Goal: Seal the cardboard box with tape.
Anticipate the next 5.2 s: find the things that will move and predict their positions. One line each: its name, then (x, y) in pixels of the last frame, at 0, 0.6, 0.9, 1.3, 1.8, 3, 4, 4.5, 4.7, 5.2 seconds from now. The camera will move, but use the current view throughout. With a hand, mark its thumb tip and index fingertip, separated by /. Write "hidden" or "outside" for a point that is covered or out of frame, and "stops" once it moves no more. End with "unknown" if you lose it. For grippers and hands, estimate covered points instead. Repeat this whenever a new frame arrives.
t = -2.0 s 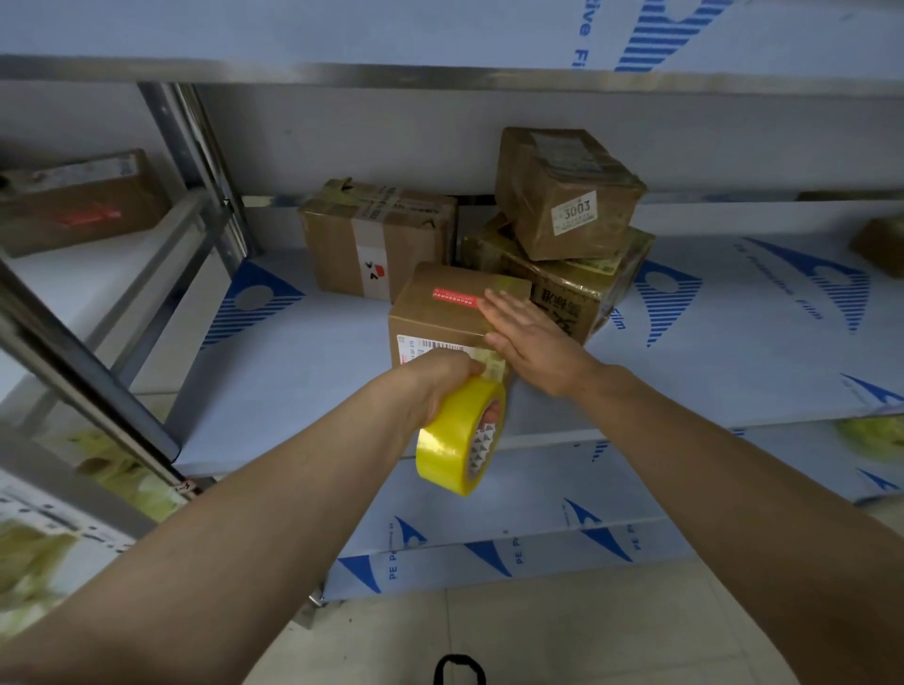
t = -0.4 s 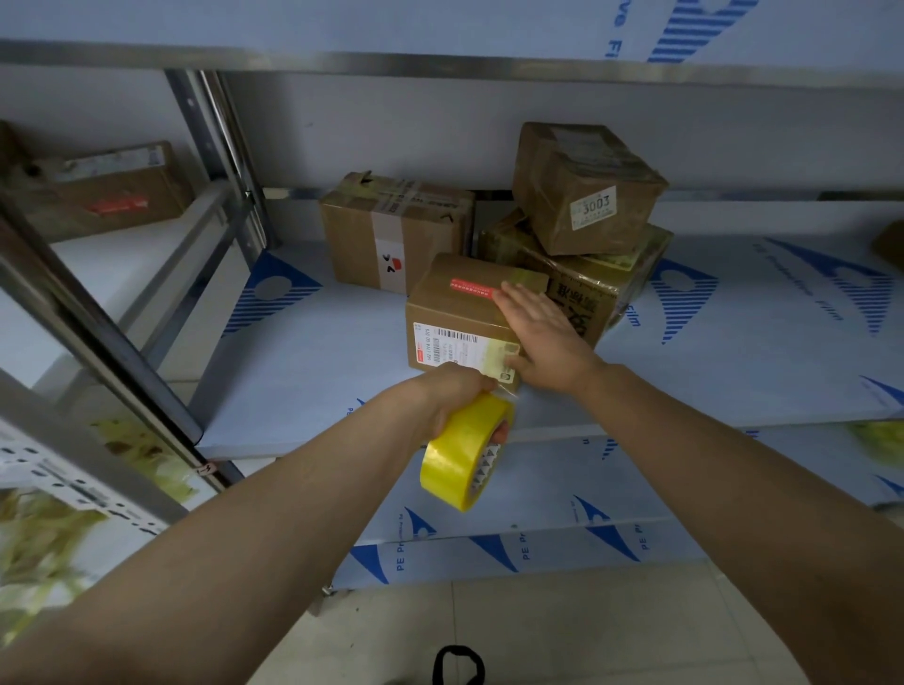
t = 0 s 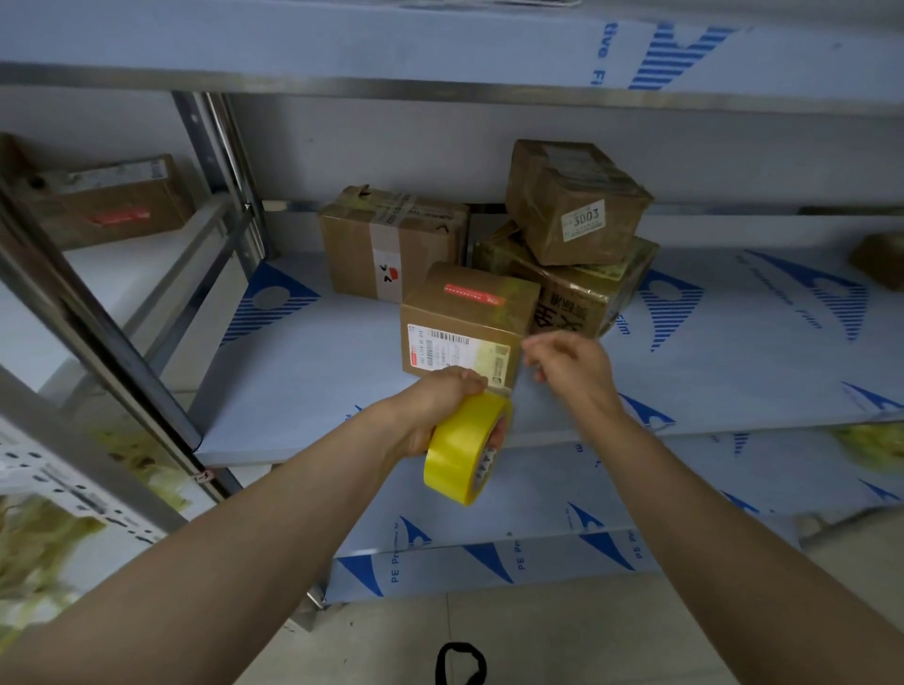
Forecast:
yellow tape roll: (466, 448) (472, 446) (479, 446) (481, 449) (468, 452) (462, 441) (420, 409) (310, 355) (308, 366) (311, 363)
left hand: (485, 384)/(493, 380) (491, 379)/(499, 387) (492, 376)/(499, 386) (484, 373)/(498, 385) (476, 376)/(489, 386) (481, 390)/(465, 350) (432, 341)/(439, 355) (352, 380)/(361, 295) (338, 403)/(361, 333) (417, 330)/(429, 317)
right hand: (528, 348)/(518, 347) (504, 378)/(513, 360) (509, 378)/(506, 368) (500, 392)/(496, 378) (491, 387)/(493, 373) (488, 372)/(491, 379) (463, 336)/(479, 303) (475, 368)/(473, 355) (487, 367)/(482, 356) (496, 360)/(499, 332)

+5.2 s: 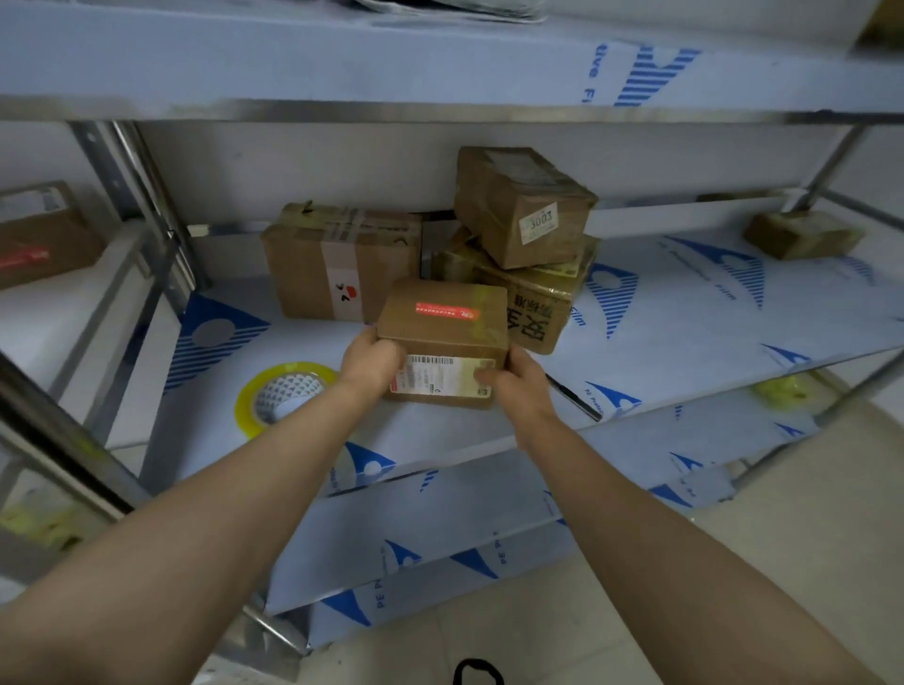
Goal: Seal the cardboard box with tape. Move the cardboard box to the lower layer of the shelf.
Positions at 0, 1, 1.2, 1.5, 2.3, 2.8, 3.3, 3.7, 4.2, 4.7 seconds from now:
small cardboard box with red sticker: (444, 343) (810, 335) (903, 331) outside outside (890, 263) (874, 255) (874, 257) (864, 255) (864, 255)
left hand: (396, 350)/(406, 335) (759, 285)/(762, 283) (854, 288)/(854, 289) outside outside/(892, 243) outside/(892, 245) (901, 238)/(877, 243) (881, 255)/(848, 251) (825, 279)/(794, 269) (703, 296)/(668, 287)
right hand: (481, 370)/(479, 341) (898, 355)/(872, 345) outside outside outside outside outside outside (844, 280)/(821, 269) (700, 295)/(676, 283)

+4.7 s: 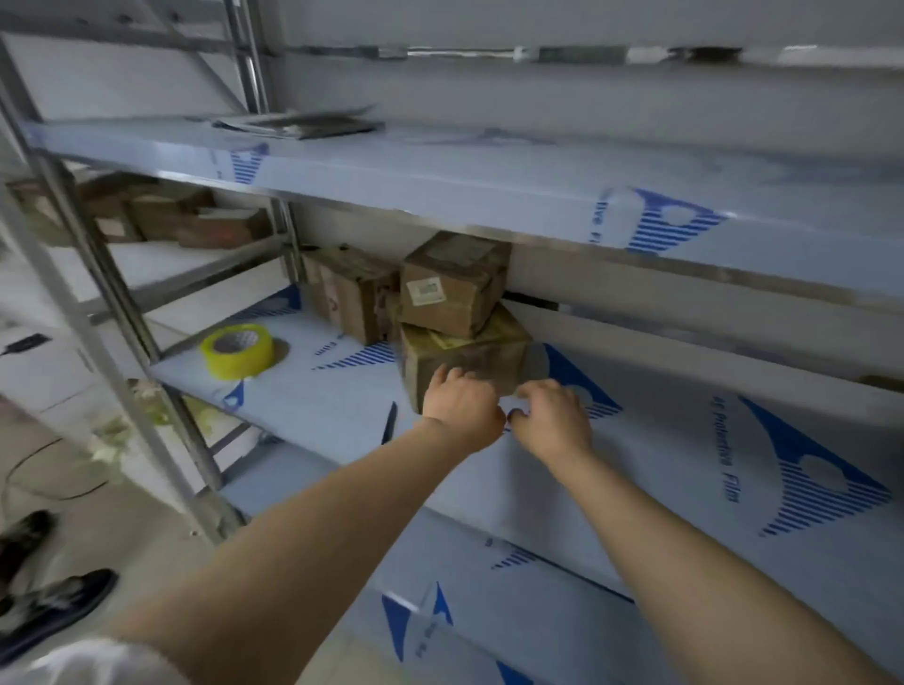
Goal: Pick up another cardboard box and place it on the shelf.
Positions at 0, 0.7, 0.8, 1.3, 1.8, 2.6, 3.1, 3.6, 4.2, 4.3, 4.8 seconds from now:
cardboard box with white printed tape: (350, 292) (337, 285) (343, 286) (343, 291) (306, 280) (288, 331) (307, 337) (301, 333) (293, 360) (296, 364) (305, 343)
left hand: (501, 405)/(492, 387) (276, 316)/(277, 307) (262, 307)/(265, 301) (266, 301)/(269, 300) (242, 267)/(249, 279) (239, 253)/(236, 269) (262, 259)/(262, 273) (265, 270)/(271, 285) (213, 290)/(282, 285) (224, 295)/(281, 290) (264, 267)/(295, 267)
right hand: (516, 409)/(515, 391) (340, 308)/(353, 289) (344, 301)/(359, 281) (349, 287)/(362, 276) (311, 274)/(337, 279) (327, 352)/(326, 365) (346, 373)/(323, 393) (324, 367)/(335, 388) (331, 424)/(326, 406) (338, 442)/(337, 417) (321, 408)/(331, 399)

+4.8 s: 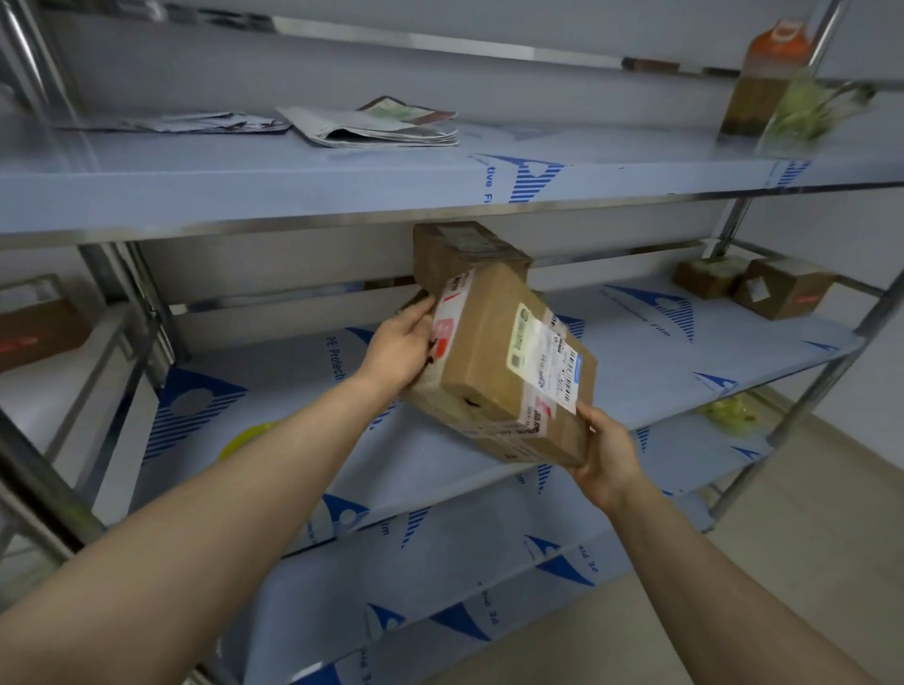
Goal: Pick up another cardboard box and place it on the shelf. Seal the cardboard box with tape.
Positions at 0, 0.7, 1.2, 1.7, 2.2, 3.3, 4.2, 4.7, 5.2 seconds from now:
cardboard box with white printed tape: (501, 366) (462, 380) (471, 374) (448, 405) (413, 398) stops
left hand: (437, 307)/(439, 297) (350, 305)/(406, 375) (393, 298)/(429, 335) (375, 324)/(391, 360) (348, 351)/(360, 365) (484, 392)/(481, 367) (482, 398)/(476, 378) stops
right hand: (571, 406)/(553, 399) (550, 348)/(541, 330) (571, 372)/(543, 363) (558, 376)/(545, 376) (516, 412)/(488, 365) (486, 389)/(481, 374) (486, 392)/(484, 394) (487, 389)/(481, 389) (483, 397)/(478, 391)

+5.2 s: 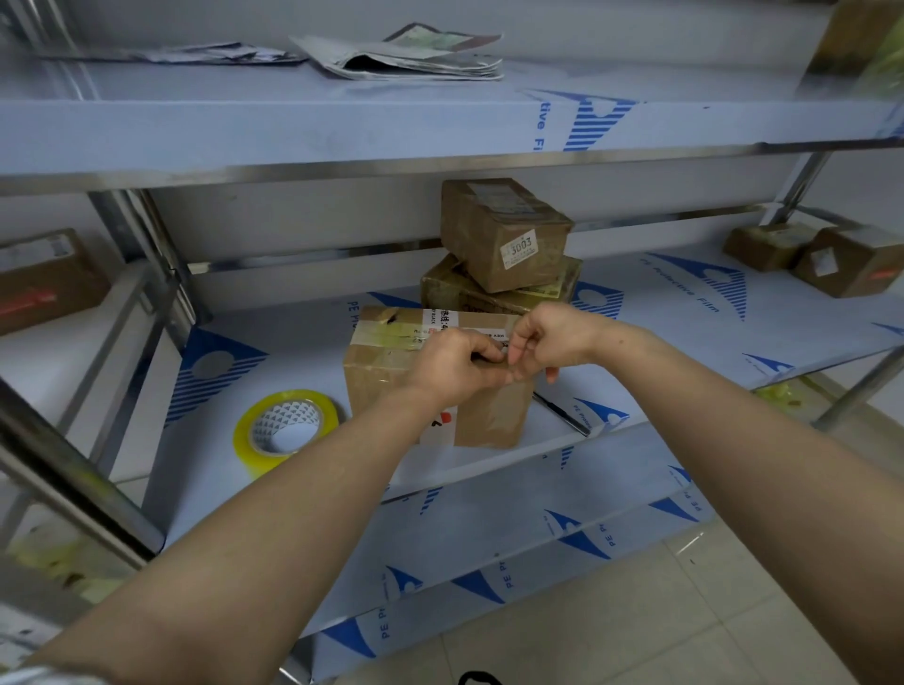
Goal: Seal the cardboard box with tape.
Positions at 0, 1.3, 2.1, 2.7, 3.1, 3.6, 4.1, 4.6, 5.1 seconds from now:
cardboard box with white printed tape: (439, 377) (439, 377) (439, 377) (439, 377) (439, 377) (440, 376) (458, 382) stops
left hand: (513, 375)/(505, 355) (511, 371)/(505, 351) (516, 353)/(509, 355) (502, 353)/(505, 348) (481, 351)/(495, 339) (353, 313)/(353, 278) (376, 320)/(344, 312) (375, 328)/(357, 319) (375, 327)/(366, 322)
right hand: (513, 376)/(508, 369) (520, 352)/(510, 350) (525, 357)/(516, 353) (507, 359)/(523, 354) (506, 350)/(518, 352) (499, 342)/(522, 322) (423, 303)/(432, 281) (388, 319)/(399, 318) (379, 317)/(403, 323)

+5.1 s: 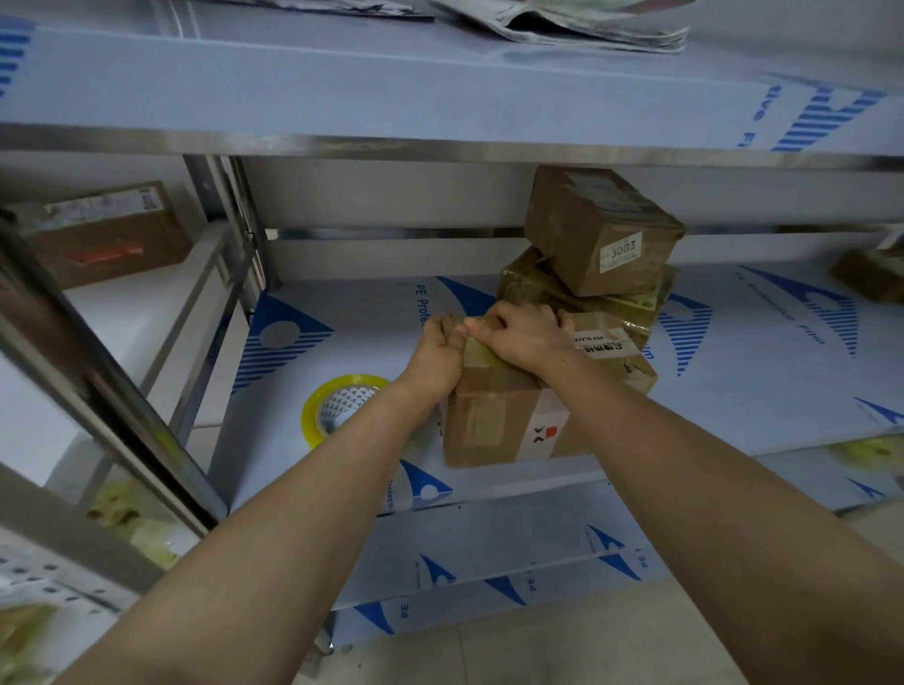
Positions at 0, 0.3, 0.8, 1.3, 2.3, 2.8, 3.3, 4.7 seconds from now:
yellow tape roll: (347, 411) (347, 411) (347, 411) (347, 411) (347, 411) (356, 417) (376, 342) (595, 411)
cardboard box with white printed tape: (541, 390) (541, 390) (542, 390) (534, 391) (550, 394) (576, 414) (585, 443) (585, 443)
left hand: (459, 323)/(446, 314) (455, 321)/(453, 319) (455, 319)/(452, 316) (450, 325)/(454, 329) (394, 323)/(404, 303) (392, 469)/(371, 407) (372, 354)/(384, 352) (505, 255)/(483, 268)
right hand: (466, 313)/(484, 320) (483, 308)/(487, 315) (472, 315)/(487, 315) (564, 276)/(543, 258) (617, 296)/(624, 289) (476, 369)/(448, 358) (349, 425)/(364, 382) (602, 327)/(585, 374)

